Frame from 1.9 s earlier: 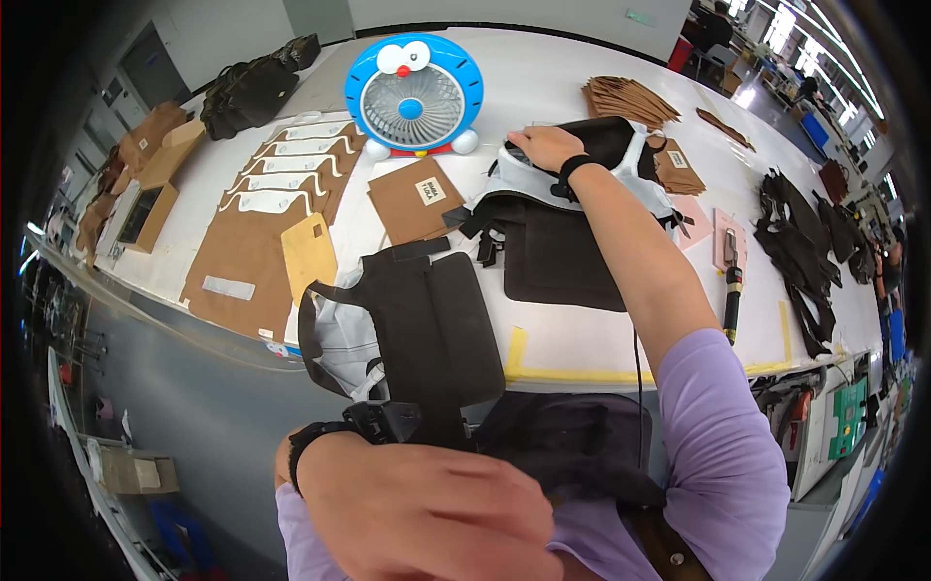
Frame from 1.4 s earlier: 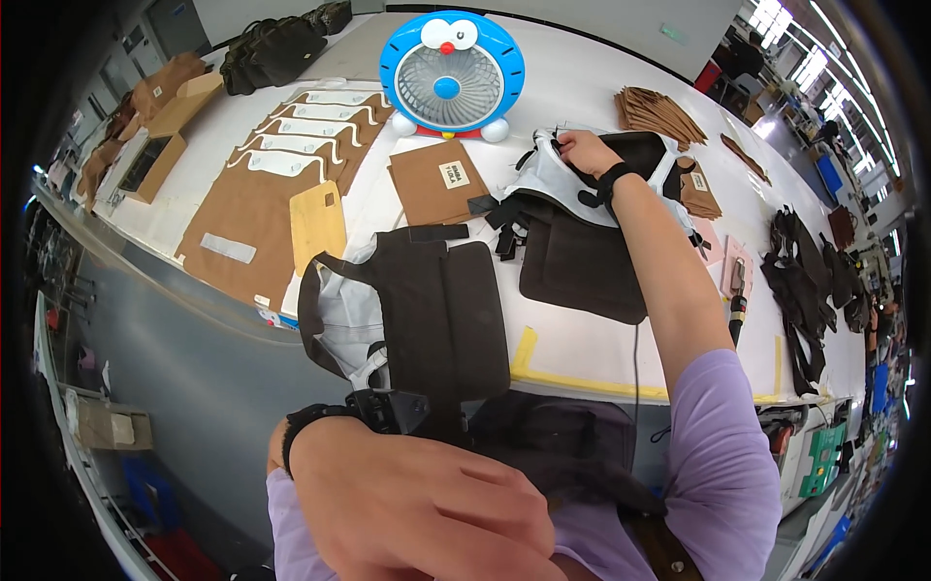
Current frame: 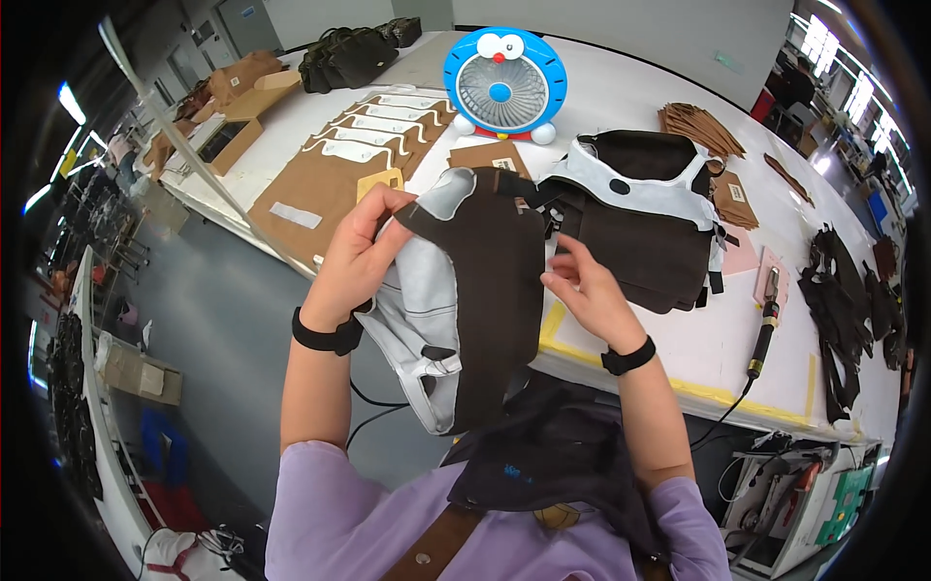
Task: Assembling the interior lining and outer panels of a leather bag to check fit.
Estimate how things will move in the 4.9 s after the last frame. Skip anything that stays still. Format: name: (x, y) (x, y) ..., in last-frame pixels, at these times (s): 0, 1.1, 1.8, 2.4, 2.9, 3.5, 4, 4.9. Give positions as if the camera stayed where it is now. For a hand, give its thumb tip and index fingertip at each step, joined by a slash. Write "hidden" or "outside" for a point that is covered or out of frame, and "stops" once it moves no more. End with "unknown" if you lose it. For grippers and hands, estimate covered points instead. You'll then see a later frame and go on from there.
dark brown leather bag shell with pale lining: (468, 298) (600, 311) (577, 344) (589, 384) (571, 394) (632, 414) (643, 416) (588, 426)
left hand: (412, 227)/(412, 216) (480, 226)/(486, 208) (556, 240)/(548, 246) (619, 395)/(618, 319) (523, 349)/(526, 337) (573, 472)/(607, 439) (604, 454)/(623, 446) (532, 371)/(544, 339)
right hand: (546, 282)/(561, 239) (704, 354)/(666, 315) (690, 363)/(695, 333) (580, 403)/(634, 344) (597, 394)/(666, 337) (611, 364)/(649, 314) (634, 385)/(654, 344) (684, 464)/(650, 398)

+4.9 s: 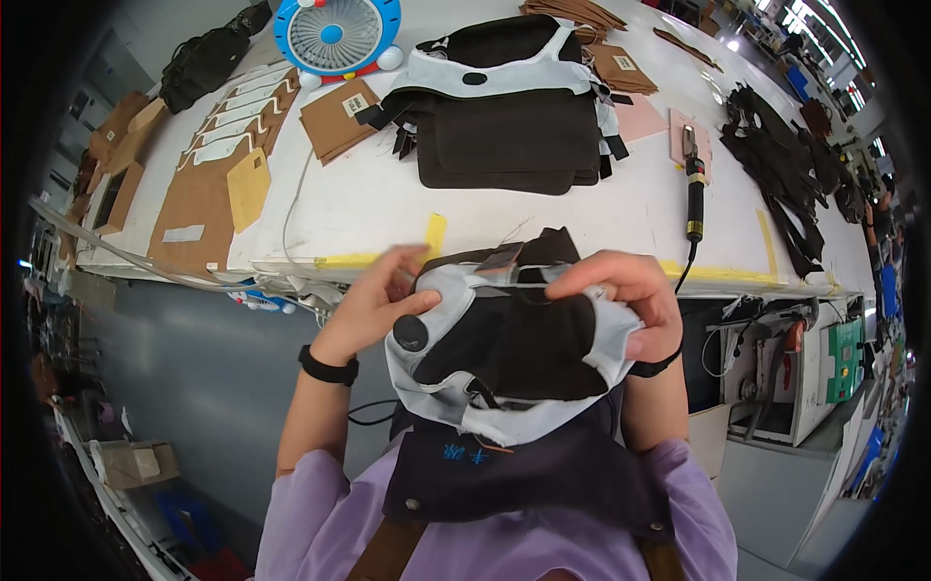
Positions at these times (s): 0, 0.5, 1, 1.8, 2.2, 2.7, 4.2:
dark brown leather bag shell with pale lining: (509, 341) (471, 351) (459, 363) (490, 288) (488, 200) (486, 194) (448, 187)
left hand: (430, 296)/(436, 258) (371, 284)/(375, 280) (398, 363)/(419, 330) (283, 257)/(337, 226) (413, 293)/(406, 250) (431, 353)/(414, 299) (208, 246)/(234, 164)
right hand: (633, 362)/(559, 287) (597, 347)/(529, 284) (552, 367)/(469, 378) (644, 215)/(642, 136) (573, 111)/(598, 46) (537, 134)/(615, 65) (637, 149)/(606, 115)

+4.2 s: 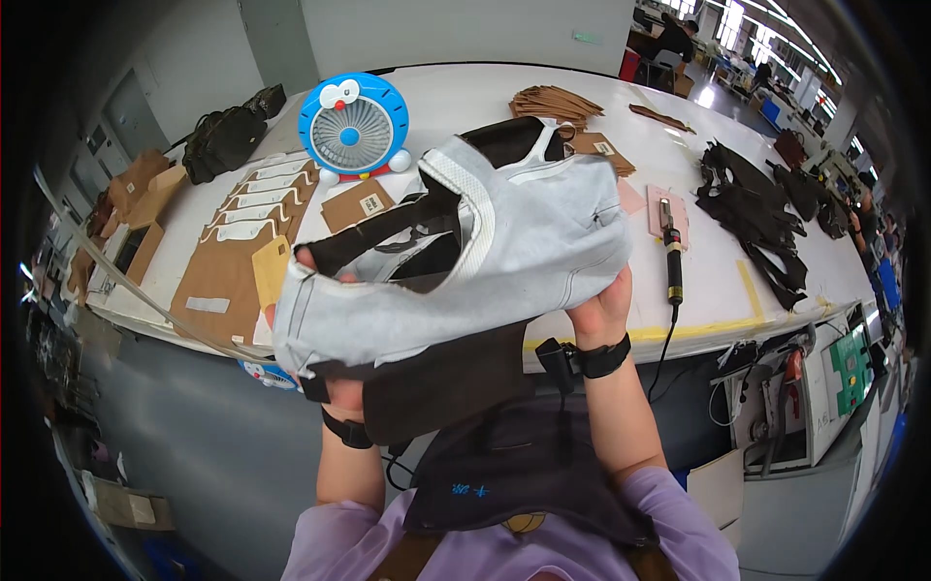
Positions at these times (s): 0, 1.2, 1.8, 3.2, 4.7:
dark brown leather bag shell with pale lining: (458, 283) (473, 322) (477, 331) (507, 153) (495, 201)
left hand: (258, 321)/(287, 257) (389, 345)/(396, 343) (394, 283)/(382, 281) (383, 103)/(371, 63) (476, 243)/(473, 209)
right hand: (608, 234)/(580, 209) (538, 357)/(515, 341) (555, 286)/(549, 278) (617, 93)/(607, 61) (754, 197)/(761, 194)

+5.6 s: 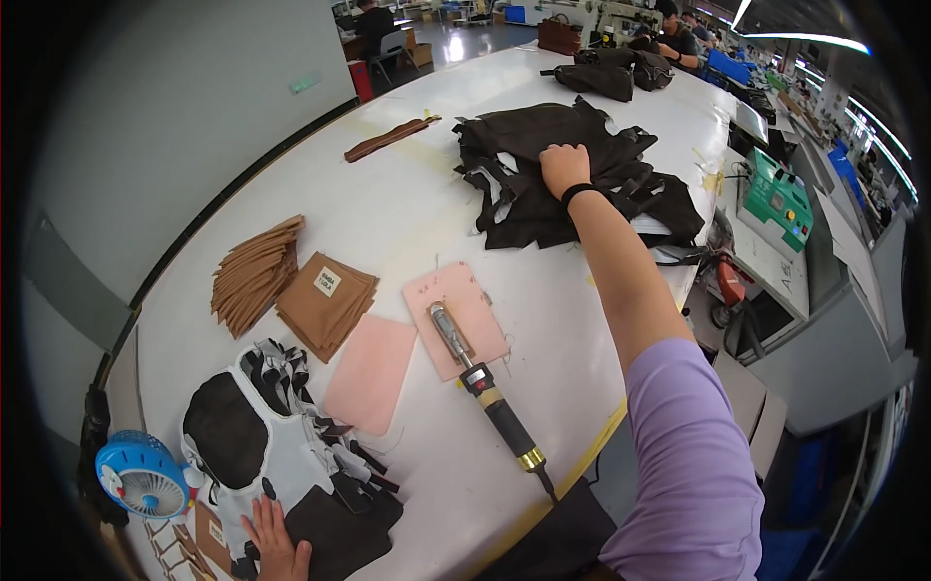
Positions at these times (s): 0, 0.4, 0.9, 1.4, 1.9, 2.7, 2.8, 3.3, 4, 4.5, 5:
dark brown leather bag shell with pale lining: (550, 138) (581, 67) (745, 123) hidden hidden hidden hidden outside hidden outside hidden
right hand: (546, 162)/(547, 162) (624, 49)/(624, 54) (813, 62)/(808, 58) unknown

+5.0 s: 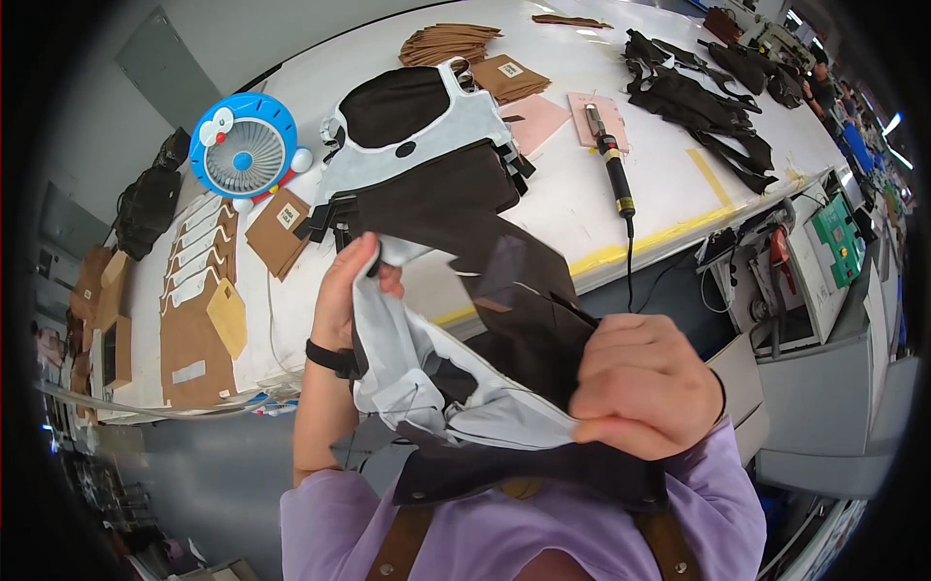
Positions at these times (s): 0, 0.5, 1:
dark brown leather bag shell with pale lining: (473, 341) (469, 286) (425, 249)
left hand: (365, 234)/(385, 244) (418, 385)/(397, 289) (345, 299)/(342, 288)
right hand: (574, 429)/(582, 414) (439, 111)/(454, 138) (452, 99)/(438, 100)

